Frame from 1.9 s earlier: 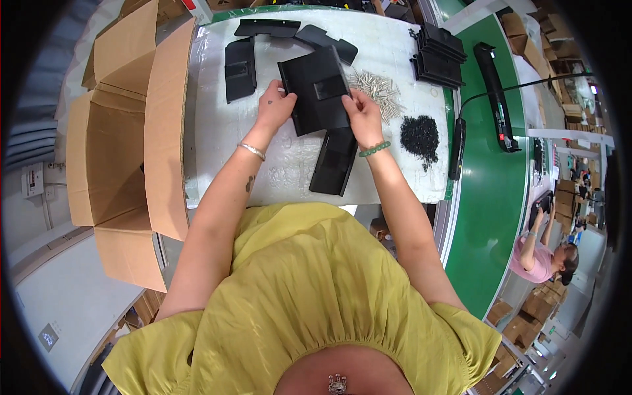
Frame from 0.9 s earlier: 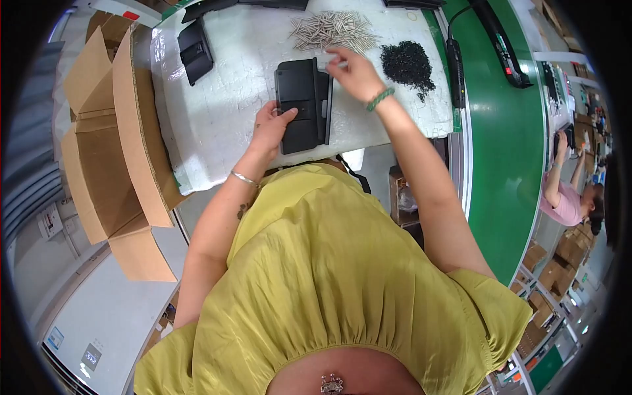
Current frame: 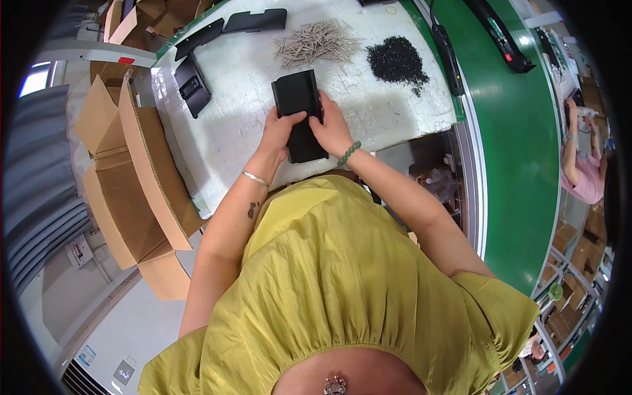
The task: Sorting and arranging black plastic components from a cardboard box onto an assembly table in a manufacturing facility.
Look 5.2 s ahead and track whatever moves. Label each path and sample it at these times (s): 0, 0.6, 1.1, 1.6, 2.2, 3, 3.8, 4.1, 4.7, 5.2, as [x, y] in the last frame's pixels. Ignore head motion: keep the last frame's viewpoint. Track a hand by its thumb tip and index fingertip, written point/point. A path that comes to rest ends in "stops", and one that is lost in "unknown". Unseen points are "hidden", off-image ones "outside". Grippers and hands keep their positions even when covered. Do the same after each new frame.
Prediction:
black plastic panel: [301, 114] [289, 127] [278, 134] [278, 134] [278, 134] hidden hidden hidden hidden hidden
black plastic panel: [193, 86] [193, 86] [193, 86] [206, 78] [250, 86] [287, 136] stops
black plastic panel: [199, 38] [199, 38] [199, 38] [199, 38] [199, 38] [199, 38] [179, 28] [168, 41] [242, 81] [243, 68]
black plastic panel: [256, 21] [256, 21] [255, 20] [255, 23] [262, 23] [262, 23] [236, 50] [236, 84] hidden hidden
left hand: [303, 112]/[297, 104] [292, 131]/[284, 110] [271, 87]/[247, 75] [225, 83]/[192, 87] [253, 121]/[221, 99] [248, 64]/[228, 57] [185, 33]/[197, 25] [177, 44]/[194, 28] [195, 88]/[193, 87] [253, 90]/[232, 71]
right hand: [314, 117]/[320, 90] [304, 107]/[303, 86] [266, 32]/[264, 24] [240, 35]/[239, 24] [251, 71]/[238, 58] [272, 55]/[267, 43] [266, 50]/[257, 47] [251, 80]/[249, 80] [238, 67]/[227, 68] [263, 55]/[258, 53]

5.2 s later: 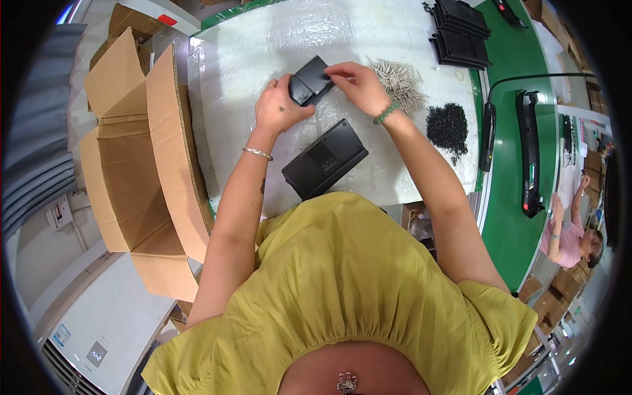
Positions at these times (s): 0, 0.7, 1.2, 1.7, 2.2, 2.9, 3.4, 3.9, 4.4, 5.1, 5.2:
black plastic panel: [309, 83] [330, 138] [323, 158] [336, 151] [467, 38] [471, 25] [459, 38] stops
left hand: [309, 109]/[290, 78] [317, 140]/[312, 135] [310, 153]/[296, 133] [339, 172]/[329, 142] [462, 37]/[444, 20] [450, 27]/[428, 7] [254, 197]/[225, 169] [223, 229]/[213, 208] [261, 231]/[250, 205] [133, 229]/[121, 231] [137, 225]/[112, 221]
right hand: [334, 79]/[328, 73] [352, 121]/[349, 108] [351, 138]/[360, 120] [325, 157]/[332, 148] [472, 41]/[457, 51] [470, 38]/[458, 50] [364, 142]/[357, 143] [227, 186]/[224, 181] [189, 163]/[191, 152] [121, 194]/[118, 188] [123, 204]/[119, 198]

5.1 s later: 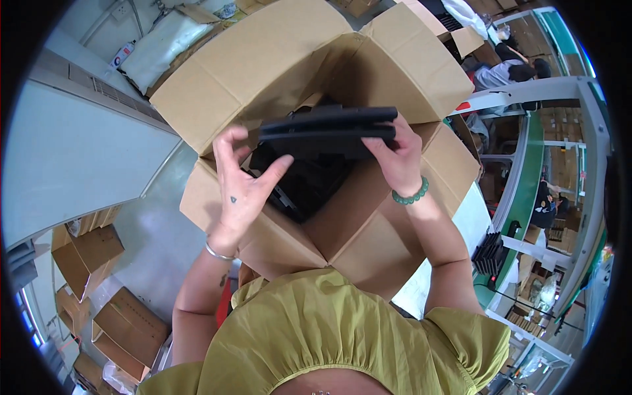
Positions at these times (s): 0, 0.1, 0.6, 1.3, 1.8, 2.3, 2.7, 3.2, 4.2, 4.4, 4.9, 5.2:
black plastic panel: [326, 141] [337, 153] [287, 160] [273, 165] [319, 155] [269, 220] [254, 279] [225, 244] [223, 297] [225, 293] [237, 247] [255, 232]
black plastic panel: [329, 118] [337, 133] [388, 118] [358, 123] [352, 145] hidden hidden hidden hidden hidden hidden hidden
black plastic panel: hidden hidden hidden hidden hidden hidden hidden [301, 150] [207, 312] [206, 306] [211, 257] [225, 241]
black plastic panel: hidden hidden hidden hidden hidden hidden hidden hidden hidden hidden [281, 163] [306, 188]
left hand: [293, 163]/[260, 133] [312, 172]/[299, 122] [289, 152]/[290, 139] [302, 159]/[297, 133] [296, 170]/[329, 146] [265, 243]/[274, 173] [244, 310]/[276, 258] [192, 258]/[235, 207] [224, 350]/[231, 272] [218, 342]/[226, 269] [206, 288]/[229, 218] [214, 268]/[245, 194]
right hand: [362, 139]/[362, 127] [362, 153]/[362, 139] [427, 129]/[428, 109] [389, 156]/[389, 152] [370, 182]/[373, 178] [307, 237]/[312, 229] [305, 149]/[302, 151] [309, 141]/[311, 133] [263, 181]/[264, 175] [257, 182]/[262, 177] [276, 147]/[278, 148] [321, 169]/[311, 170]

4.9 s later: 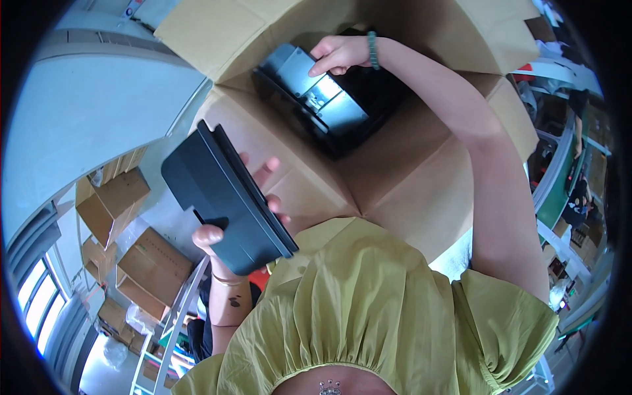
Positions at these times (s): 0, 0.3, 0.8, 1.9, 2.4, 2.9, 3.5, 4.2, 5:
black plastic panel: [254, 189] [275, 171] [321, 191] hidden hidden hidden hidden hidden hidden
black plastic panel: [222, 200] [237, 181] [278, 186] [366, 263] [339, 278] [224, 258] [221, 267] [227, 197] [246, 194]
black plastic panel: [316, 94] [343, 120] [356, 215] [379, 220] [337, 245] [259, 250] [251, 254] [270, 190] [301, 196]
black plastic panel: hidden hidden hidden hidden hidden hidden hidden [323, 140] [350, 215]
left hand: [213, 237]/[247, 154] [220, 216]/[265, 124] [274, 227]/[325, 138] [343, 263]/[370, 224] [328, 290]/[348, 213] [224, 273]/[241, 234] [215, 277]/[221, 235] [216, 213]/[240, 171] [240, 208]/[265, 137]
right hand: [311, 75]/[313, 77] [364, 97]/[350, 99] [366, 241]/[354, 185] [336, 214]/[328, 218] [361, 266]/[327, 237] [323, 101]/[323, 99] [304, 122]/[307, 107] [301, 110]/[300, 101] [350, 207]/[331, 168]

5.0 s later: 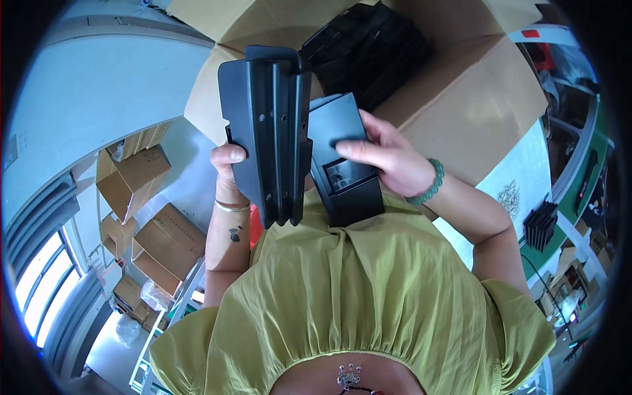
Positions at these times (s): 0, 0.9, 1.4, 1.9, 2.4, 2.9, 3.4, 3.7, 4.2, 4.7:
black plastic panel: [243, 138] [377, 213] [352, 219] [269, 209] [199, 206] [199, 193] [236, 139] [284, 126] hidden hidden
black plastic panel: [297, 143] [372, 168] [351, 179] hidden hidden hidden hidden hidden hidden hidden
black plastic panel: [345, 161] [385, 118] [357, 149] [279, 173] [234, 189] [238, 182] [286, 136] hidden hidden hidden
black plastic panel: hidden hidden hidden hidden [328, 49] [330, 50] [345, 34] [287, 7] [288, 153] [283, 169]
left hand: [233, 146]/[267, 90] [335, 218]/[373, 149] [326, 212]/[336, 131] [251, 237]/[259, 186] [206, 215]/[224, 186] [192, 205]/[215, 177] [225, 159]/[252, 123] [263, 112]/[285, 98] [250, 114]/[285, 109] [242, 186]/[287, 132]
right hand: [342, 148]/[327, 117] [393, 143]/[365, 120] [356, 161]/[334, 144] [348, 21]/[347, 27] [319, 44]/[338, 46] [330, 45]/[340, 45] [345, 30]/[333, 29] outside [270, 103]/[237, 97] [278, 127]/[254, 109]

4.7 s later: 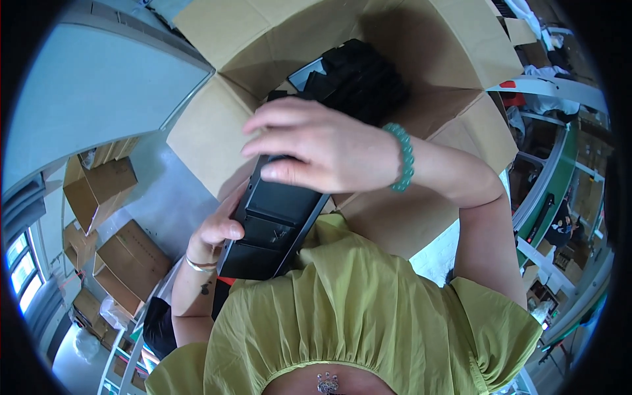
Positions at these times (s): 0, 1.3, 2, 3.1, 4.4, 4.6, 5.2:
black plastic panel: [274, 212] [282, 213] [191, 253] hidden hidden hidden hidden
black plastic panel: hidden hidden [316, 74] [241, 166] [187, 237] [185, 233] [206, 221]
black plastic panel: hidden hidden hidden hidden [337, 69] [320, 66] [358, 51]
left hand: [238, 229]/[272, 172] [272, 261]/[281, 170] [203, 226]/[219, 189] [205, 168]/[244, 142] [183, 253]/[191, 229] [183, 275]/[192, 250] [194, 242]/[210, 203]
right hand: [275, 174]/[252, 152] [303, 158]/[286, 140] [362, 47]/[368, 55] [278, 199]/[252, 174] [350, 47]/[353, 52] [350, 41]/[350, 43] [354, 41]/[357, 40]

